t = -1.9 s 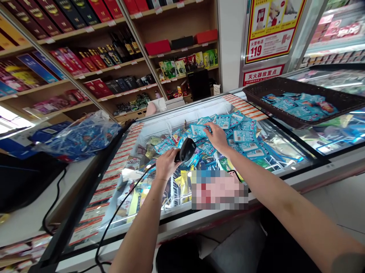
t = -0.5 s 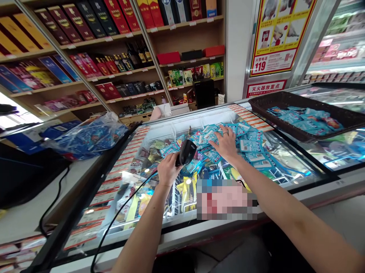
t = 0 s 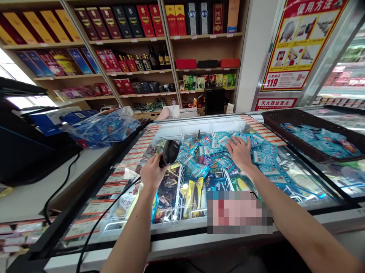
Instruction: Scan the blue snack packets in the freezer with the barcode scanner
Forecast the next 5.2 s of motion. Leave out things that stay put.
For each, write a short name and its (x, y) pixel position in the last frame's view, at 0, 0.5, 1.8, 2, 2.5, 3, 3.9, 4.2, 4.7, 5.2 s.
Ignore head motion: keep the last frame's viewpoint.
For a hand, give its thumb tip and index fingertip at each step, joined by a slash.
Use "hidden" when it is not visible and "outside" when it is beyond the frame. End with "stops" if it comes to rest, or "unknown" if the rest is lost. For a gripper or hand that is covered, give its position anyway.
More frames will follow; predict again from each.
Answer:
black barcode scanner: (169, 152) (162, 151) (171, 155) (179, 157) (203, 150) (204, 155) stops
blue snack packet: hidden (195, 157) (212, 150) (219, 146) (224, 140) (222, 141) stops
left hand: (167, 163)/(164, 154) (162, 163)/(157, 155) (167, 166)/(165, 157) (173, 167)/(173, 158) (197, 160)/(197, 151) (197, 165)/(197, 156) stops
right hand: (228, 145)/(226, 140) (192, 159)/(187, 153) (217, 148)/(220, 147) (225, 146)/(228, 145) (231, 141)/(232, 141) stops

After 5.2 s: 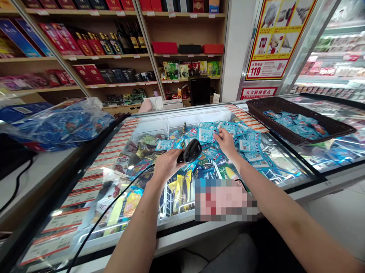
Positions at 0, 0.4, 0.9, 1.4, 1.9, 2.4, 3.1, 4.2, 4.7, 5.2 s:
black barcode scanner: (191, 151) (177, 144) (165, 142) (151, 141) (143, 141) (166, 141) (179, 149) (180, 150) (194, 156) (199, 160)
blue snack packet: (165, 145) (165, 145) (164, 145) (163, 145) (162, 145) (184, 137) (193, 137) (195, 137) (203, 134) (202, 136)
left hand: (184, 161)/(184, 152) (174, 156)/(170, 148) (165, 153)/(160, 147) (155, 150)/(147, 147) (147, 149)/(139, 147) (164, 153)/(159, 146) (173, 160)/(172, 149) (175, 161)/(174, 150) (186, 166)/(188, 157) (192, 170)/(196, 158)
right hand: (215, 134)/(215, 133) (217, 132)/(219, 126) (213, 137)/(216, 128) (190, 148)/(187, 143) (167, 149)/(168, 138) (190, 138)/(190, 132) (200, 137)/(199, 132) (201, 136)/(201, 131) (209, 133)/(209, 127) (209, 132)/(209, 128)

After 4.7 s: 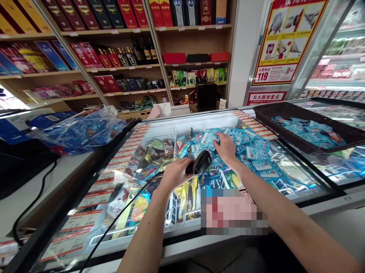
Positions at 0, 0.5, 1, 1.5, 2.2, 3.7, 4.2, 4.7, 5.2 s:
black barcode scanner: (200, 163) (206, 167) (205, 171) (205, 171) (205, 171) (222, 157) (243, 141) (219, 144) (220, 142)
blue snack packet: hidden hidden hidden hidden hidden (208, 166) (204, 152) (197, 147) (194, 146)
left hand: (193, 173)/(194, 163) (199, 178)/(203, 165) (194, 171)/(194, 151) (194, 159)/(184, 133) (206, 158)/(206, 189) (224, 198)/(214, 182) (201, 160)/(195, 152) (205, 153)/(199, 143) (192, 147)/(184, 144)
right hand: (215, 140)/(215, 134) (216, 139)/(215, 135) (224, 140)/(222, 121) (238, 152)/(241, 124) (276, 141)/(254, 181) (224, 192)/(222, 198) (257, 155)/(257, 157) (230, 155)/(233, 157) (232, 155)/(231, 154)

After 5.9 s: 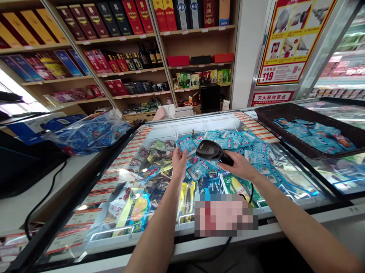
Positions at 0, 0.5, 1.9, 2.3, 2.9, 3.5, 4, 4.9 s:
black barcode scanner: (212, 151) (213, 154) (212, 162) (211, 162) (215, 156) (215, 157) (216, 160) (214, 163)
blue snack packet: (186, 145) (186, 146) (187, 145) (187, 145) (177, 154) (177, 154) hidden hidden
blue snack packet: hidden hidden hidden hidden hidden (200, 165) (190, 155) (193, 154)
left hand: (188, 150)/(186, 148) (188, 151)/(186, 148) (189, 150)/(187, 149) (188, 150)/(186, 148) (178, 153)/(163, 147) (208, 169)/(200, 162) (186, 150)/(180, 148) (189, 151)/(183, 146)
right hand: (220, 165)/(217, 157) (221, 167)/(218, 157) (221, 171)/(219, 162) (221, 171)/(217, 159) (224, 165)/(223, 156) (225, 167)/(224, 156) (226, 169)/(224, 159) (224, 173)/(221, 161)

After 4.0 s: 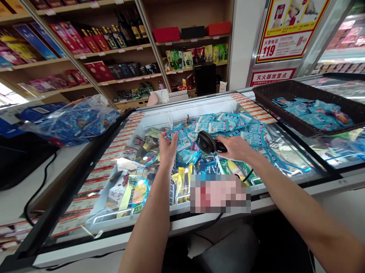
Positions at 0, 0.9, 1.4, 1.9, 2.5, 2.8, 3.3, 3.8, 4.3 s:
black barcode scanner: (209, 143) (207, 146) (205, 148) (203, 148) (202, 146) (209, 143) (211, 145) (212, 141) (235, 140)
blue snack packet: (182, 140) (185, 138) (185, 138) (184, 138) (182, 137) (175, 137) (168, 144) stops
left hand: (176, 135)/(171, 133) (180, 135)/(174, 131) (181, 136)/(176, 131) (179, 136)/(175, 131) (176, 136)/(171, 132) (171, 138)/(164, 132) (161, 148)/(156, 138) (164, 146)/(158, 139) (164, 146)/(159, 138)
right hand: (219, 152)/(217, 142) (217, 155)/(214, 144) (215, 156)/(212, 146) (214, 156)/(212, 146) (213, 155)/(211, 145) (219, 151)/(216, 141) (221, 152)/(217, 140) (222, 149)/(219, 136) (247, 147)/(241, 133)

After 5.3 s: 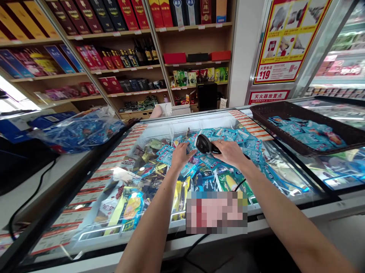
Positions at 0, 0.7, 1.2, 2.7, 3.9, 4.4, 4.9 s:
black barcode scanner: (205, 145) (206, 144) (206, 144) (196, 154) (205, 149) stops
blue snack packet: (187, 146) (182, 143) (177, 140) (178, 141) (161, 152) stops
left hand: (196, 151)/(190, 143) (192, 147)/(188, 143) (174, 144)/(169, 144) (178, 146)/(174, 145) (177, 152)/(180, 147) (194, 152)/(193, 143) (187, 150)/(185, 146)
right hand: (214, 153)/(213, 145) (213, 154)/(213, 144) (213, 154)/(212, 144) (206, 161)/(206, 153) (215, 158)/(213, 149) stops

